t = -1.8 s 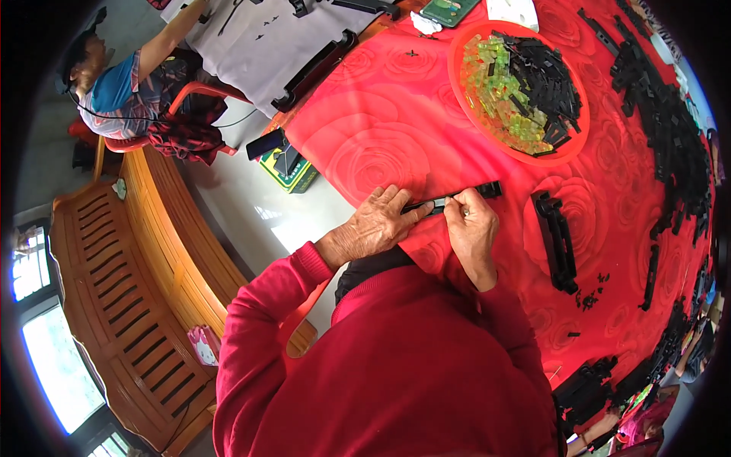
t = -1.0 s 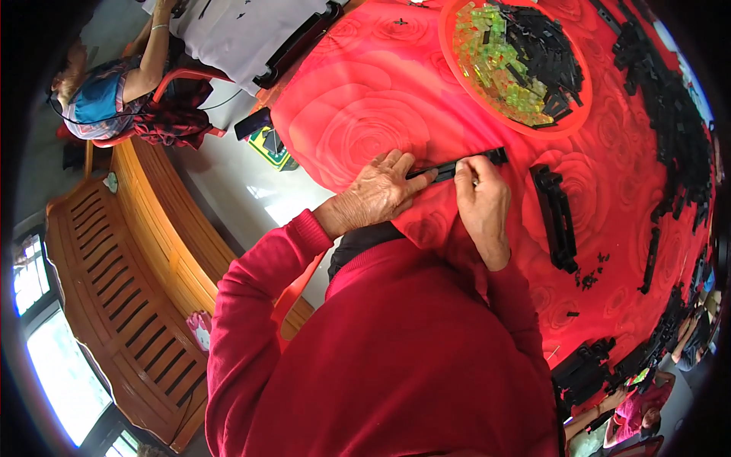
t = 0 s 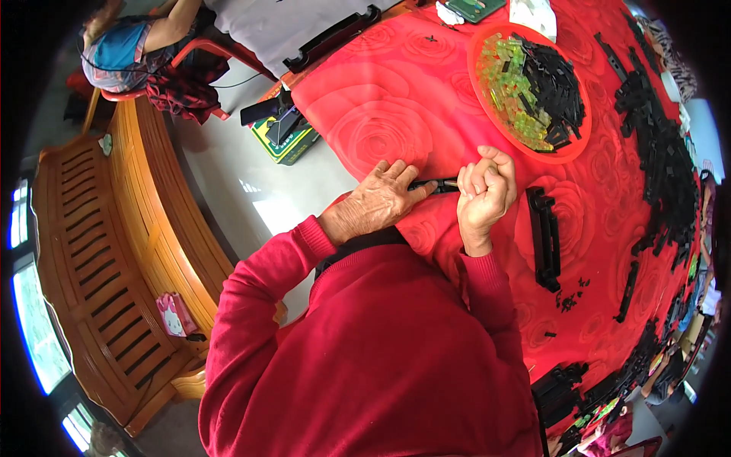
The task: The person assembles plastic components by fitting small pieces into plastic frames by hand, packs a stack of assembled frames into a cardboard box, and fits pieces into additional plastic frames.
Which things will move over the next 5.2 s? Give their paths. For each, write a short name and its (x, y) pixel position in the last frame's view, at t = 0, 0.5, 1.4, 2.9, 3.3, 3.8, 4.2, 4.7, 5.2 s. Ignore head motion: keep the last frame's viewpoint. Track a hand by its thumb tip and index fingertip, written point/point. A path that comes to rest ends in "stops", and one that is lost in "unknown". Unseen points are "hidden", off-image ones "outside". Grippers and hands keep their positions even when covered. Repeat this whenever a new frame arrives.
long black plastic frame: (445, 186) (448, 185) (445, 185) (445, 181) (441, 183) (355, 62) (352, 37) (330, 40) (344, 44)
thin metal tool: (452, 183) (451, 179) hidden (452, 180) (448, 180) (485, 229) (472, 252) (486, 241) (500, 230)
left hand: (410, 202)/(433, 183) (413, 202)/(433, 184) (414, 204)/(433, 185) (412, 194)/(432, 179) (416, 198)/(427, 183) (347, 86)/(344, 75) (344, 57)/(340, 47) (323, 57)/(322, 46) (363, 76)/(365, 56)
right hand: (491, 168)/(483, 149) (491, 165)/(483, 147) (480, 152)/(469, 143) (486, 155)/(481, 145) (480, 152)/(472, 145) (524, 207)/(521, 203) (505, 225)/(499, 221) (550, 242)/(551, 236) (532, 244)/(538, 240)

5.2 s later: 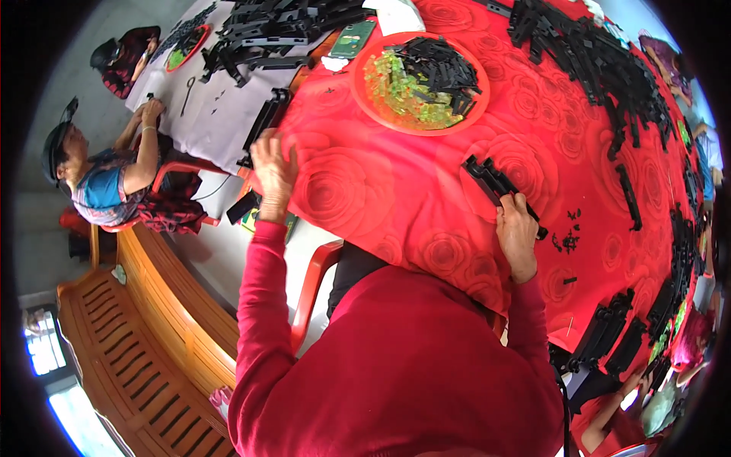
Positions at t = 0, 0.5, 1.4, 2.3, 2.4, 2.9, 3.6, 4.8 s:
long black plastic frame: (498, 198) (401, 196) stops
thin metal tool: (454, 211) (462, 197) hidden hidden hidden hidden hidden hidden
small translucent yellow-green piece: hidden hidden hidden hidden hidden (389, 100) (390, 104) (390, 195)
left hand: (293, 147)/(285, 131) (387, 214)/(374, 184) (378, 211)/(368, 191) (381, 213)/(370, 193) (382, 212)/(371, 192) (381, 210)/(370, 191) (381, 212)/(370, 192) (385, 221)/(383, 199)
right hand: (500, 208)/(504, 202) (412, 205)/(410, 202) (427, 97)/(431, 96) (388, 110)/(393, 110) (391, 111)/(397, 110) (383, 106)/(385, 103) (390, 113)/(392, 111) (396, 194)/(401, 192)

